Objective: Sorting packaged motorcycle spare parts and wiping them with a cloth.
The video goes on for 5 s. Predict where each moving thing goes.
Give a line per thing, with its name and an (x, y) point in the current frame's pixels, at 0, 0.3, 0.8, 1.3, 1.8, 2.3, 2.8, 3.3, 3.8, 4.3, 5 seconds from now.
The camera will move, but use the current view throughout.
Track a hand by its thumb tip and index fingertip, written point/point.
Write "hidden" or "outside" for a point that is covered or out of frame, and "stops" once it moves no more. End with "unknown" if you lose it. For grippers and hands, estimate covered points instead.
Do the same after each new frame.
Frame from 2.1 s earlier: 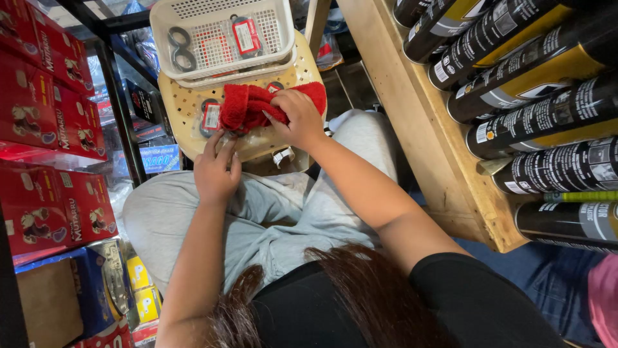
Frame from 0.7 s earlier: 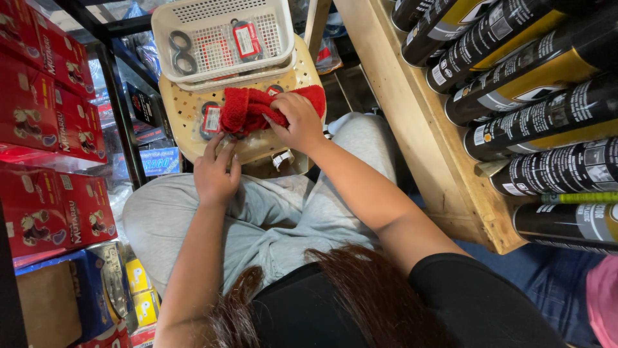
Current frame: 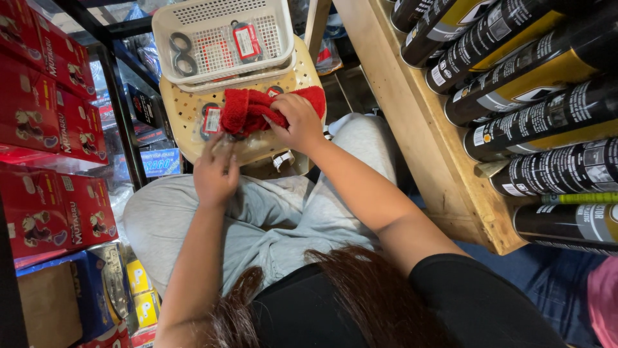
red cloth: (259, 109) (262, 110) (259, 171) (244, 174) (261, 180) (274, 201) (267, 190) (256, 181) (249, 194) (238, 186) (228, 190)
clear packet of black seals with red label: (228, 148) (202, 185) (215, 188) (227, 191) (253, 194) (254, 204) (253, 199) (187, 186) (175, 177) (256, 170) (263, 142)
left hand: (234, 158)/(231, 143) (141, 158)/(172, 141) (186, 148)/(221, 113) (194, 148)/(208, 128) (242, 219)/(240, 210) (262, 209)/(271, 198) (257, 203)/(258, 206) (180, 198)/(180, 211) (180, 180)/(163, 158) (259, 182)/(241, 149) (298, 165)/(265, 122)
right hand: (268, 121)/(274, 107) (273, 117)/(277, 104) (250, 237)/(230, 213) (249, 217)/(243, 192) (258, 178)/(254, 156) (256, 194)/(250, 183) (253, 188)/(248, 177) (254, 171)/(251, 160) (255, 157)/(236, 164) (287, 135)/(238, 164) (301, 139)/(254, 124)

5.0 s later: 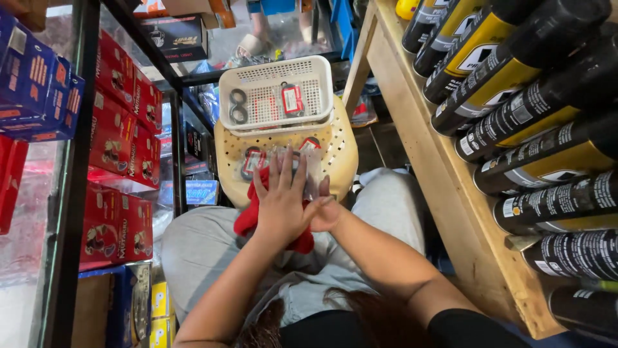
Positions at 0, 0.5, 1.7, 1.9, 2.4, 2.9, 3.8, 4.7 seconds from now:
red cloth: (259, 213) (259, 204) (280, 212) (289, 215) (277, 183) (281, 172) (280, 195) (302, 187)
clear packet of black seals with red label: (297, 174) (290, 174) (243, 158) (262, 169) (301, 190) (301, 191) (235, 181) (287, 200)
left hand: (326, 199)/(301, 156) (317, 206)/(298, 164) (235, 184)/(245, 164) (268, 187)/(278, 170) (310, 211)/(319, 186) (310, 218)/(321, 192) (246, 192)/(239, 172) (299, 218)/(284, 226)
right hand: (332, 176)/(291, 157) (303, 185)/(283, 174) (288, 181)/(274, 187) (294, 176)/(265, 185) (344, 162)/(293, 164) (336, 160)/(290, 164) (306, 165)/(268, 168) (288, 194)/(289, 187)

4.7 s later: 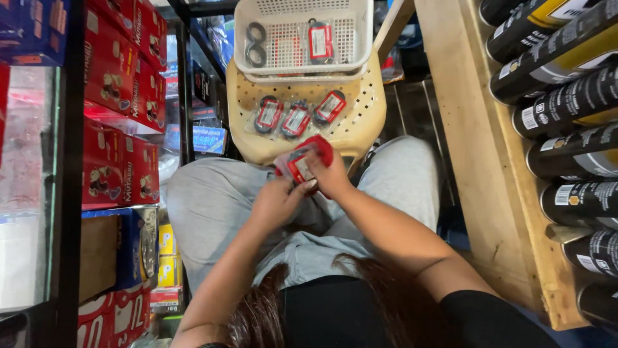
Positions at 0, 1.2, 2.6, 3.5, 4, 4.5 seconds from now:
red cloth: (317, 152) (286, 169) (286, 165) (295, 143) (310, 178) (297, 137)
clear packet of black seals with red label: (300, 165) (300, 104) stops
clear packet of black seals with red label: (255, 44) (255, 44) (247, 140) (311, 150) (295, 135) (332, 171)
left hand: (311, 186)/(293, 192) (265, 61)/(241, 39) (241, 153)/(245, 152) (324, 186)/(307, 141) (305, 157)/(303, 130) (335, 196)/(351, 177)
right hand: (301, 158)/(302, 150) (286, 150)/(275, 160) (285, 163)/(281, 152) (346, 121)/(301, 123) (343, 134)/(293, 136) (361, 118)/(305, 118)

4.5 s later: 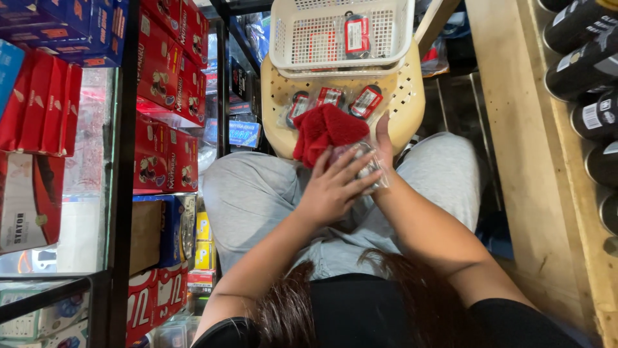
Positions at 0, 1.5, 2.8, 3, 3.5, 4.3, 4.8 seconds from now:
red cloth: (325, 131) (338, 163) (346, 170) (345, 171) (329, 155) (319, 192) (314, 184)
clear packet of black seals with red label: (361, 166) (312, 116) (332, 132) (329, 134) (294, 154) (316, 167) (317, 149)
left hand: (364, 192)/(380, 173) (325, 146)/(332, 125) (347, 154)/(352, 133) (343, 154)/(347, 134) (270, 135)/(283, 134) (311, 152)/(310, 144) (305, 155)/(302, 150)
right hand: (393, 112)/(335, 112) (379, 124)/(321, 127) (386, 124)/(331, 121) (381, 124)/(328, 122) (347, 136)/(313, 132) (308, 186)/(305, 167) (312, 162)/(309, 152)

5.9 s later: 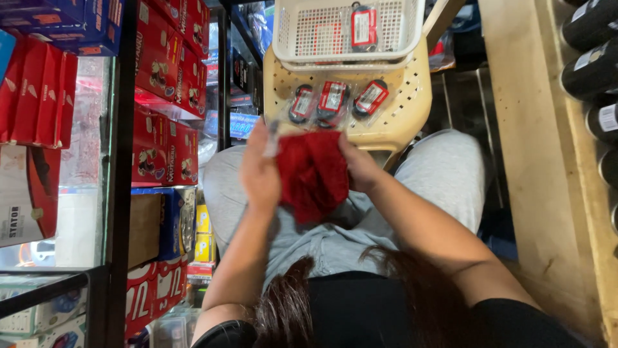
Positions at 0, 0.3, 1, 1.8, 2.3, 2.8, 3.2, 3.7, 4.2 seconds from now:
red cloth: (312, 174) (328, 133) (324, 136) (324, 128) (322, 127) (314, 124) (314, 123) (342, 156) (346, 151)
clear packet of black seals with red label: (272, 138) (338, 160) (351, 138) (349, 138) (346, 137) (339, 133) (338, 132) (312, 108) (277, 108)
left hand: (267, 148)/(266, 127) (336, 180)/(345, 155) (380, 183)/(364, 133) (367, 167)/(354, 126) (364, 163)/(350, 126) (359, 162)/(347, 125) (358, 162)/(344, 124) (334, 118)/(327, 82) (284, 124)/(277, 87)
right hand: (341, 137)/(314, 147) (392, 117)/(332, 117) (407, 116)/(344, 110) (390, 118)/(336, 112) (383, 113)/(335, 110) (379, 106)/(337, 101) (377, 104)/(337, 98) (386, 104)/(326, 87) (360, 108)/(324, 112)

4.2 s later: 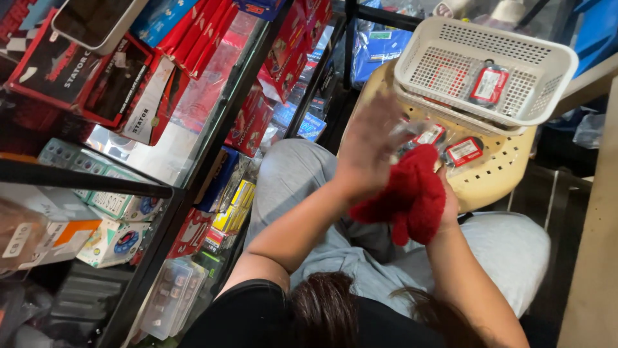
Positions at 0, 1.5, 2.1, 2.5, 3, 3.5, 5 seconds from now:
red cloth: (410, 195) (434, 168) (370, 179) (406, 175) (395, 201) (399, 171) (379, 172)
clear packet of black seals with red label: (391, 130) (441, 215) (433, 210) (429, 207) (408, 159) (420, 204) (393, 201)
left hand: (387, 146)/(405, 114) (443, 271)/(449, 202) (450, 212)/(456, 156) (424, 244)/(438, 207) (419, 210)/(417, 157) (411, 240)/(433, 210) (384, 219)/(403, 194)
right hand: (445, 165)/(407, 153) (500, 183)/(475, 152) (457, 192)/(447, 154) (474, 184)/(442, 166) (379, 183)/(381, 157) (507, 235)/(490, 208) (409, 156)/(400, 149)

